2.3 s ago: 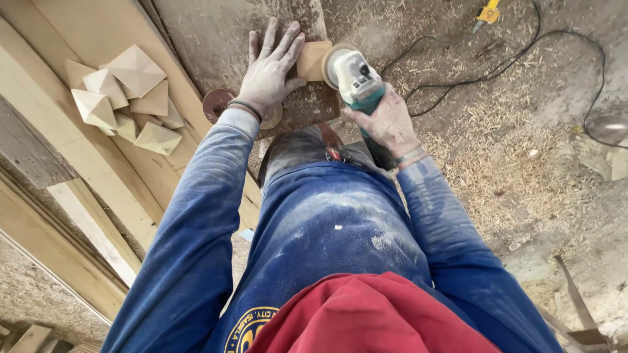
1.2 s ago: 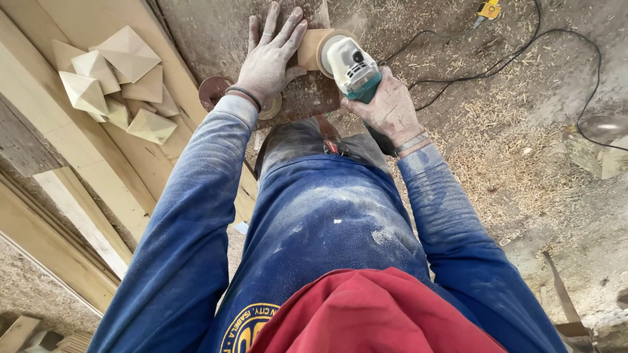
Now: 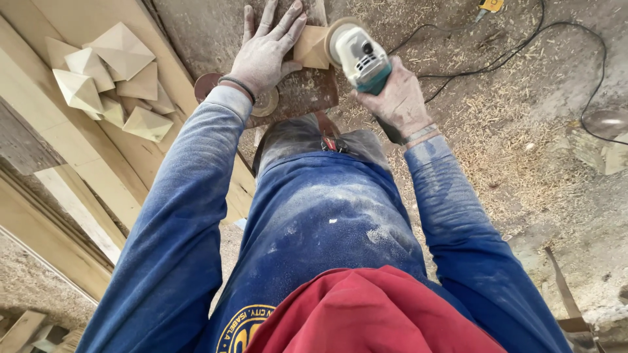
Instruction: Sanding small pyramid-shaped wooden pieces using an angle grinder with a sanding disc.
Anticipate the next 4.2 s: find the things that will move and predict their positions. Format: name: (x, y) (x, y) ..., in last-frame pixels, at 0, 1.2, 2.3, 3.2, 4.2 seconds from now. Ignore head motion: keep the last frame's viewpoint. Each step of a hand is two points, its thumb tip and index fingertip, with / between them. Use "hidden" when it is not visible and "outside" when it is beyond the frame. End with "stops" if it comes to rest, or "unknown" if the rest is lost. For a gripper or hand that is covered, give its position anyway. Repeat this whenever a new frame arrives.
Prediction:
teal and white angle grinder: (371, 75) (392, 97) (367, 88) (363, 89) (375, 89)
left hand: (299, 68)/(302, 15) (288, 49)/(288, 3) (303, 74)/(308, 20) stops
right hand: (353, 93)/(380, 71) (373, 112)/(396, 90) (348, 106)/(372, 83) (346, 104)/(372, 82) (356, 105)/(380, 84)

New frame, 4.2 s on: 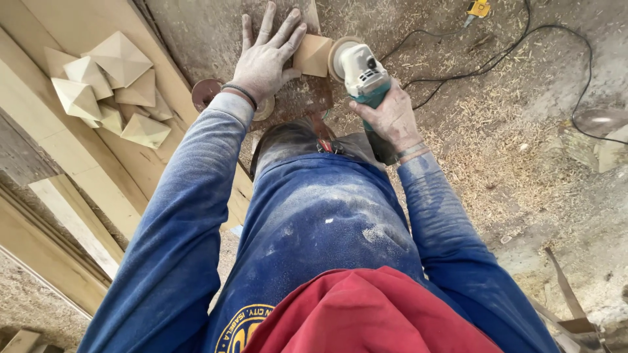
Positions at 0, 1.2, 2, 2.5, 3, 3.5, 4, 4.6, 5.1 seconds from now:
teal and white angle grinder: (370, 89) (390, 111) (361, 97) (360, 99) (366, 102) (366, 106) (370, 99) (364, 96) (374, 96)
small wooden pyramid piece: (312, 55) (320, 68) (315, 65) (316, 62) stops
left hand: (298, 74)/(303, 23) (303, 86)/(318, 48) (305, 84)/(316, 34) (303, 80)/(314, 31) stops
right hand: (352, 106)/(375, 84) (370, 125)/(393, 104) (342, 112)/(370, 92) (342, 115)/(370, 97) (346, 115)/(373, 98) (348, 120)/(374, 102) (350, 114)/(375, 96) (349, 113)/(372, 91) (355, 110)/(378, 88)

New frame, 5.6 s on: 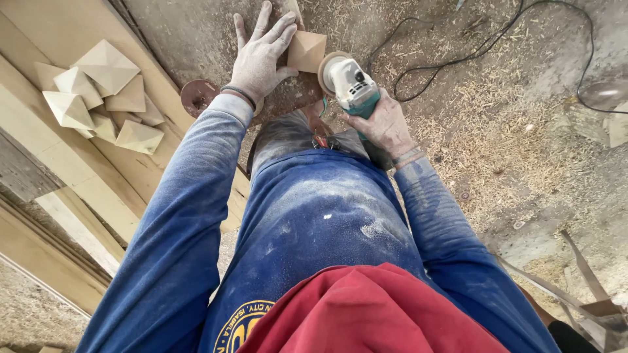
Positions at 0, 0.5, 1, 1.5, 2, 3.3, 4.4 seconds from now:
teal and white angle grinder: (361, 100) (353, 95) (386, 105) (377, 100) (352, 89) (356, 93) (350, 98)
small wooden pyramid piece: (307, 52) (307, 49) (301, 58) stops
left hand: (293, 75)/(293, 24) (293, 74)/(293, 22) (268, 63)/(291, 20) (294, 89)/(293, 34) stops
right hand: (344, 117)/(367, 93) (336, 111)/(359, 88) (367, 121)/(386, 99) (359, 117)/(379, 94) (337, 109)/(362, 84) (341, 110)/(366, 87) (337, 116)/(361, 94)

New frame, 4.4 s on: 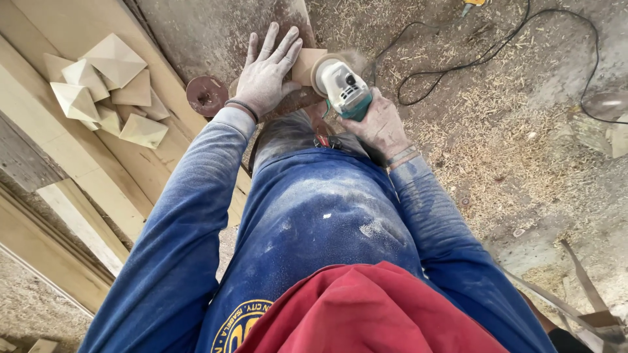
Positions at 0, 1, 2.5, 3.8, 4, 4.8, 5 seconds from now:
teal and white angle grinder: (353, 103) (390, 114) (457, 124) (386, 85) (387, 82) (360, 62) (376, 51)
small wooden pyramid piece: (308, 67) (311, 69) hidden (74, 65) stops
small wooden pyramid piece: hidden hidden hidden (322, 27) (308, 28) (321, 29) (326, 28)
left hand: (299, 89)/(300, 40) (306, 93)/(301, 39) outside (318, 40)/(319, 27) (310, 42)/(308, 17) (321, 40)/(323, 6) (319, 42)/(323, 6)
right hand: (340, 120)/(364, 100) (374, 126)/(383, 108) (453, 122)/(466, 106) (362, 103)/(386, 74) (362, 103)/(387, 71) (341, 93)/(384, 64) (352, 78)/(392, 48)

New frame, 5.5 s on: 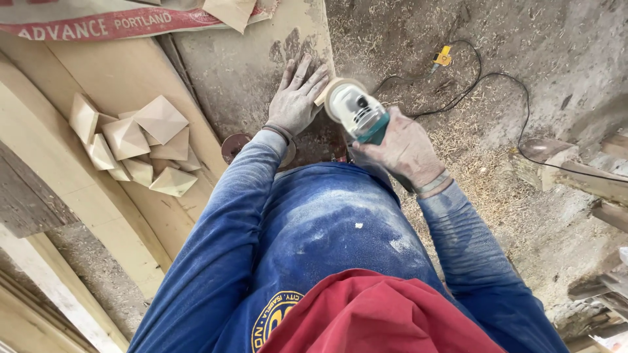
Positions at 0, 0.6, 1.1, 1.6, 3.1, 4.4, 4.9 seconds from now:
teal and white angle grinder: (369, 126) (410, 121) (369, 128) (362, 122) (405, 115) (368, 121) (347, 136)
small wooden pyramid piece: (325, 93) (328, 91) (330, 83) (333, 80) (328, 87) (323, 92) (329, 86)
left hand: (322, 102)/(327, 76) (322, 102)/(322, 89) (329, 91)/(334, 65) (324, 92)/(333, 64) (323, 97)/(322, 78) (324, 99)/(327, 74) (321, 101)/(327, 74)
right hand: (354, 148)/(385, 123) (388, 134)/(403, 113) (360, 155)/(359, 140) (348, 143)/(379, 118) (383, 128)/(403, 109) (353, 143)/(383, 116) (337, 158)/(364, 130)

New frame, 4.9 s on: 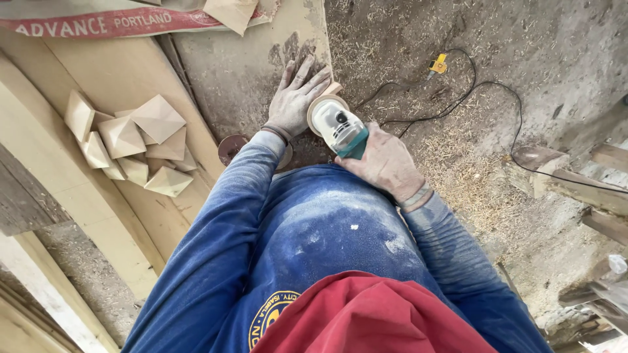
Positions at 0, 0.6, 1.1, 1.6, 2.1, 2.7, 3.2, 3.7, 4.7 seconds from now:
teal and white angle grinder: (349, 140) (407, 125) (397, 130) (355, 132) (378, 120) (387, 115) (346, 126) (404, 123) (386, 148)
small wooden pyramid piece: (331, 90) (324, 97) (330, 92) (334, 84) (329, 89) (329, 90) (324, 84) (317, 87) (245, 96)
left hand: (323, 105)/(330, 78) (314, 111)/(315, 93) (329, 103)/(331, 78) (326, 98)/(331, 71) (328, 98)/(332, 72) (324, 99)/(331, 74) (312, 97)/(324, 72) (317, 96)/(321, 73) (246, 104)/(240, 91)
right hand: (340, 161)/(366, 135) (383, 138)/(397, 118) (373, 144)/(391, 125) (342, 155)/(369, 131) (358, 138)/(385, 115) (364, 135)/(385, 106) (336, 148)/(364, 127) (383, 131)/(402, 114) (371, 155)/(387, 142)

